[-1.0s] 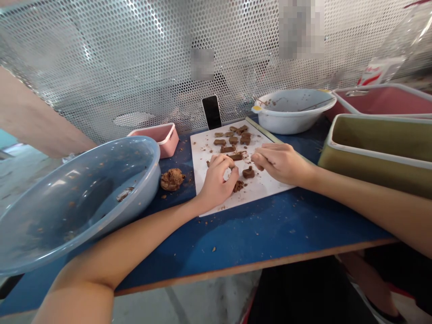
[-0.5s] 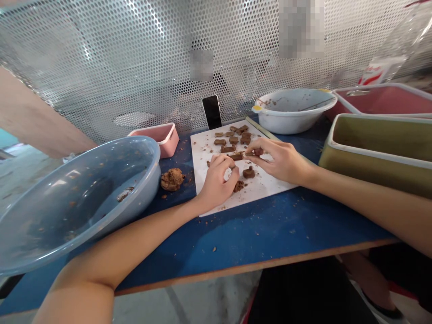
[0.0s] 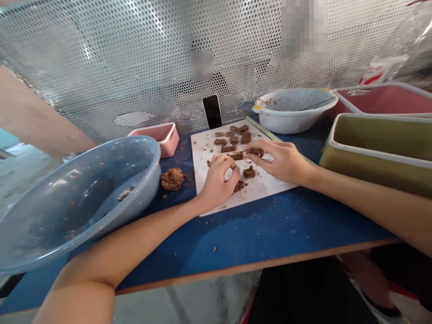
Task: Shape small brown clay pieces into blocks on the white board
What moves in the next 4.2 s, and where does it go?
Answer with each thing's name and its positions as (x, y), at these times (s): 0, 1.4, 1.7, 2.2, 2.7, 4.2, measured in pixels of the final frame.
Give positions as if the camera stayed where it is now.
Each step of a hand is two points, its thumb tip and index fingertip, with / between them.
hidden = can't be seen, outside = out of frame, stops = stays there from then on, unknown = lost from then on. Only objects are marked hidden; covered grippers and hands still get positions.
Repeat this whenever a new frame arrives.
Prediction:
right hand: (249, 156)/(244, 153) (245, 158)/(242, 155) (246, 158)/(243, 155) (249, 162)/(247, 162) (247, 161)/(245, 159) (247, 159)/(245, 163)

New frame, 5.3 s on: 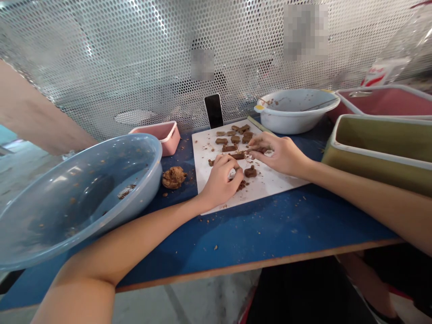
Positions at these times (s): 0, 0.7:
right hand: (250, 154)/(249, 147) (251, 158)/(244, 161)

